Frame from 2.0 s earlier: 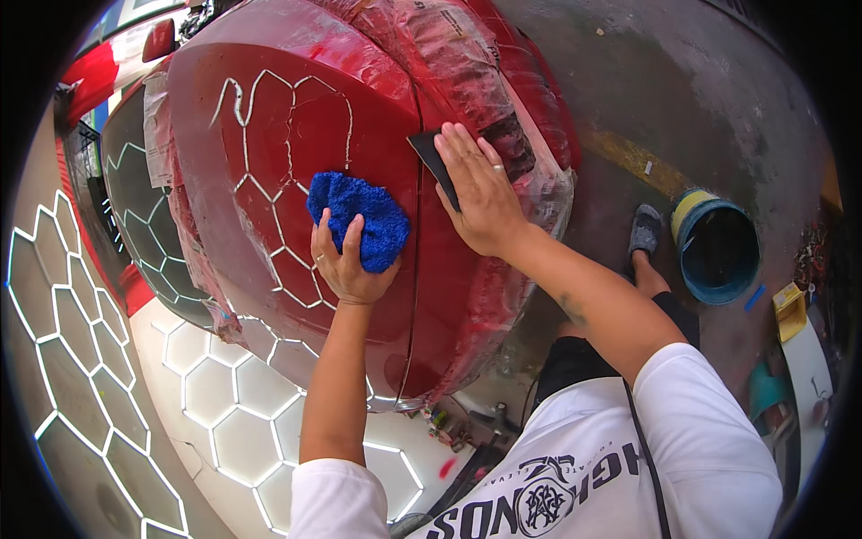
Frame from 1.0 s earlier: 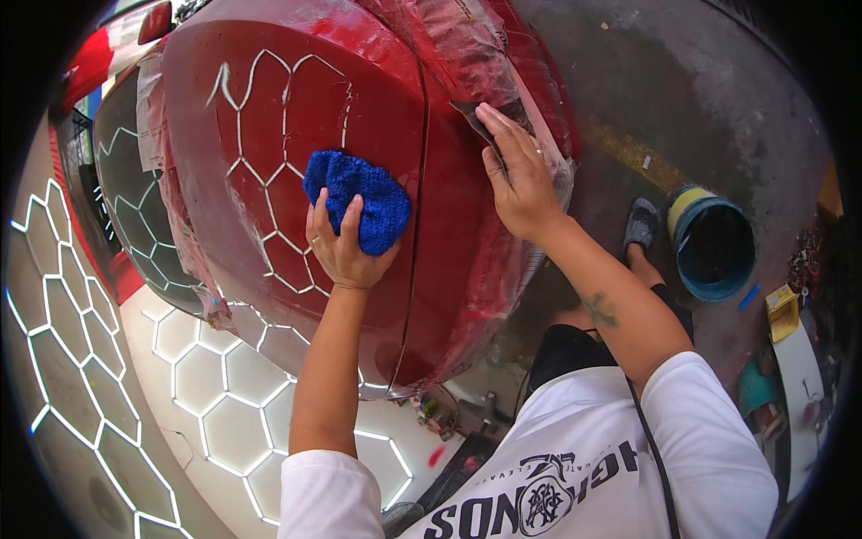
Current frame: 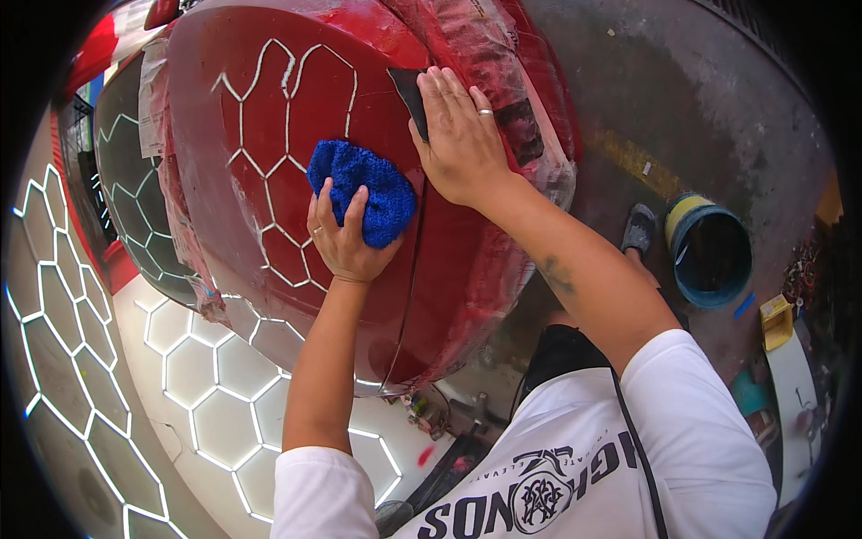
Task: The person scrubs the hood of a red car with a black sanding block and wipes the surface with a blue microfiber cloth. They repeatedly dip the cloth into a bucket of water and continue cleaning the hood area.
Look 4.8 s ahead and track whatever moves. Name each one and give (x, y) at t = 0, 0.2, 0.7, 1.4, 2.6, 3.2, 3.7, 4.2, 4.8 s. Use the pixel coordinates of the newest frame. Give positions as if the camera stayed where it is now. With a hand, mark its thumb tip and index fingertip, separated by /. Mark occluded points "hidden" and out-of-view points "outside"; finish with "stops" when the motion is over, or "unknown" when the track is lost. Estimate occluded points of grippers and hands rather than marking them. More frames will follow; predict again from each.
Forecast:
blue microfiber cloth: (364, 189) (363, 191) (362, 195) (361, 193) (357, 206) (361, 204) (360, 205) (360, 203) (371, 186)
black sanding block: (412, 101) (423, 118) (440, 121) (599, 146) (456, 135) (453, 147) (504, 88) (447, 132) (524, 64)
left hand: (393, 223)/(365, 186) (397, 225)/(368, 189) (396, 227)/(366, 191) (388, 225)/(361, 189) (384, 233)/(360, 202) (389, 233)/(365, 202) (395, 234)/(366, 202) (391, 233)/(366, 201) (411, 221)/(376, 190)
right hand: (417, 134)/(426, 82) (423, 146)/(435, 89) (460, 150)/(446, 94) (598, 145)/(611, 120) (475, 159)/(465, 116) (447, 167)/(453, 116) (514, 80)/(496, 66) (445, 149)/(449, 105) (519, 74)/(513, 45)

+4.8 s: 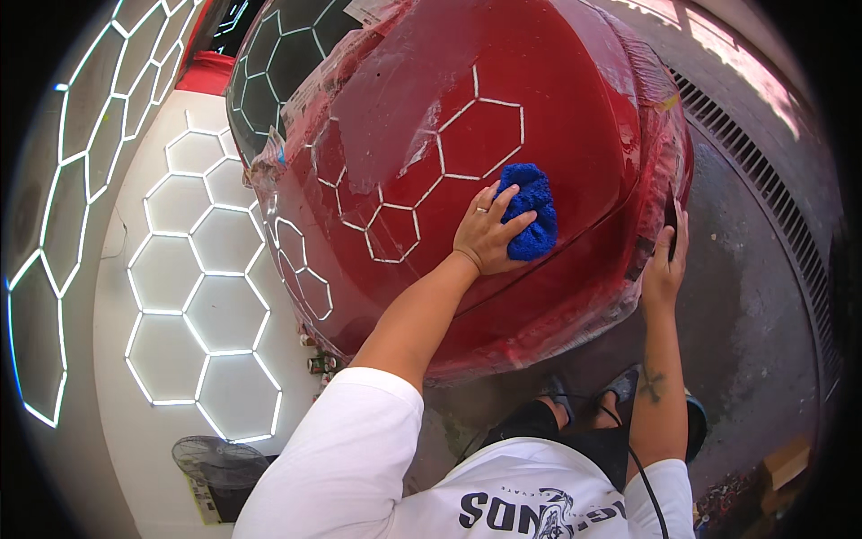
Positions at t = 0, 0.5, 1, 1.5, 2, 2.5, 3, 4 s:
blue microfiber cloth: (527, 210) (520, 229) (327, 298) (364, 297) (371, 311) (315, 306) (324, 304) (299, 294)
black sanding block: (671, 226) hidden hidden hidden (597, 455) (532, 528) (463, 517) (393, 429)
left hand: (526, 255)/(533, 216) (534, 276)/(523, 231) (349, 307)/(321, 295) (389, 321)/(357, 296) (393, 338)/(367, 316) (335, 310)/(309, 304) (343, 323)/(321, 303) (304, 301)/(296, 294)
right hand: (666, 230)/(672, 211) (709, 459)/(712, 460) (674, 451)/(692, 443) (639, 464)/(663, 451) (592, 457)/(611, 460) (528, 531)/(537, 536) (456, 514)/(472, 516) (387, 433)/(398, 437)

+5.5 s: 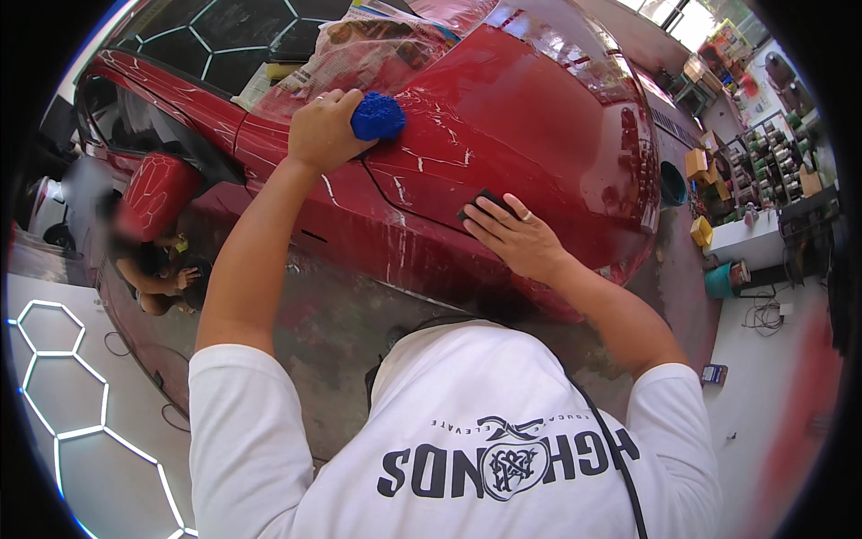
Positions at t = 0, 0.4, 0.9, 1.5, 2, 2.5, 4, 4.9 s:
black sanding block: (485, 210) (448, 201) (475, 200) (510, 221) (522, 179) (535, 197) (473, 209) (466, 208)
right hand: (500, 240)/(471, 221) (462, 245)/(440, 216) (488, 245)/(466, 216) (524, 248)/(510, 218) (525, 186)/(538, 151) (528, 187)/(525, 168) (491, 250)/(468, 225) (464, 245)/(441, 219)

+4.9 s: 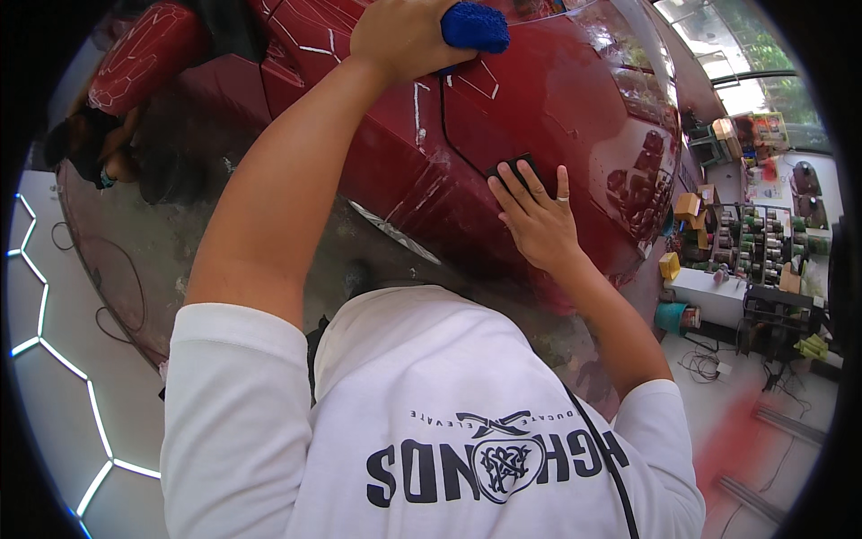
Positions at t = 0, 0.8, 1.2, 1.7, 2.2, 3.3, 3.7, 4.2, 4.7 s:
blue microfiber cloth: (473, 30) (479, 34) (482, 34) (483, 36) (467, 28) (448, 19) (448, 21) (439, 18) (441, 21)
black sanding block: (515, 174) (481, 115) (483, 142) (474, 97) (471, 106) (584, 199) (583, 210) (557, 216) (512, 184)
left hand: (482, 40)/(451, 13) (478, 49)/(454, 19) (482, 52)/(459, 19) (487, 42)/(457, 10) (477, 41)/(444, 14) (453, 37)/(431, 4) (453, 36)/(429, 5) (445, 33)/outside (445, 32)/(425, 1)
right hand: (496, 209)/(485, 175) (447, 162)/(455, 118) (448, 167)/(457, 127) (448, 140)/(455, 100) (479, 164)/(462, 127) (562, 229)/(555, 199) (562, 232)/(556, 201) (546, 248)/(537, 222) (516, 233)/(506, 201)

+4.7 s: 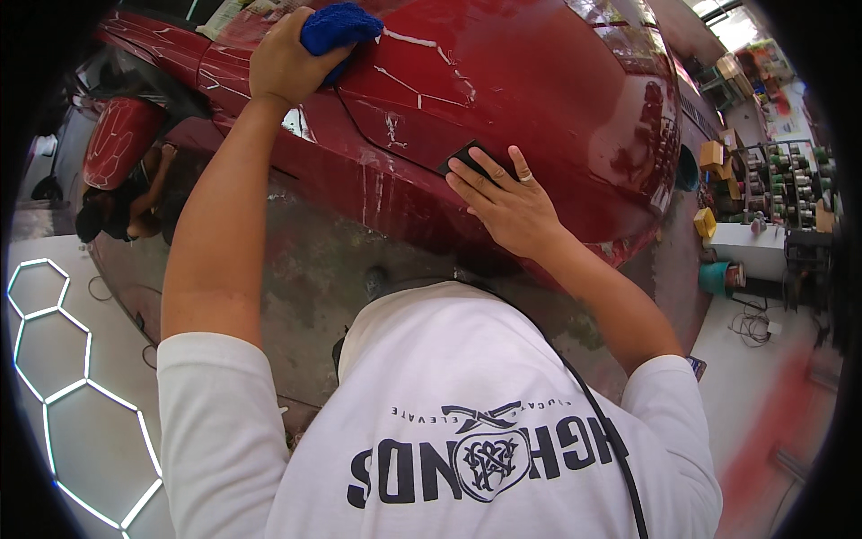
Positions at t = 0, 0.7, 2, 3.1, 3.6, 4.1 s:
blue microfiber cloth: (338, 30) (341, 36) (571, 175) (555, 142) (554, 151) (556, 152)
black sanding block: (467, 162) (468, 159) (590, 327) (549, 242) (478, 206) (521, 223)
left hand: (345, 39)/(317, 19) (350, 40)/(322, 24) (554, 187)/(577, 169) (536, 155)/(554, 119) (537, 161)/(554, 125) (535, 161)/(553, 127)
right hand: (485, 213)/(463, 182) (489, 211)/(466, 180) (612, 331)/(608, 314) (538, 248)/(575, 238) (469, 221)/(510, 204) (509, 238)/(546, 230)

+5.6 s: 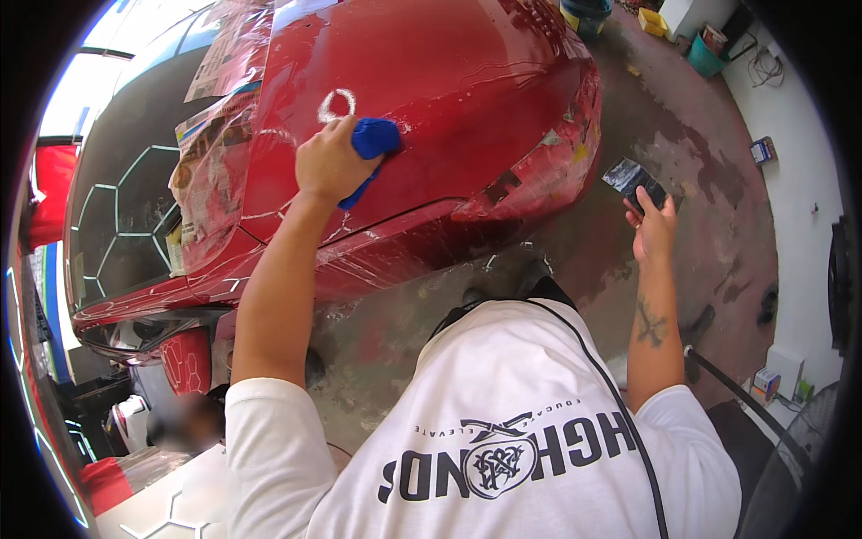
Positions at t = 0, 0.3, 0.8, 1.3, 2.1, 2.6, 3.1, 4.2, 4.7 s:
blue microfiber cloth: (372, 143) (311, 143) (328, 147) (329, 144) (331, 137) (333, 138) (338, 129) (330, 139) (330, 141)
black sanding block: (636, 186) (660, 210) (481, 118) (488, 169) (488, 164) (472, 164) (494, 163) (476, 167) (438, 158)
left hand: (378, 148)/(357, 126) (325, 152)/(290, 138) (344, 147)/(310, 151) (347, 135)/(314, 147) (350, 133)/(317, 142) (353, 132)/(318, 140) (351, 128)/(319, 137) (346, 132)/(312, 143) (346, 135)/(313, 146)
right hand: (638, 190)/(645, 188) (655, 217)/(668, 192) (518, 143)/(490, 119) (531, 176)/(497, 176) (522, 175)/(487, 175) (505, 182)/(468, 174) (506, 188)/(471, 174) (497, 196)/(463, 183) (481, 178)/(443, 173)

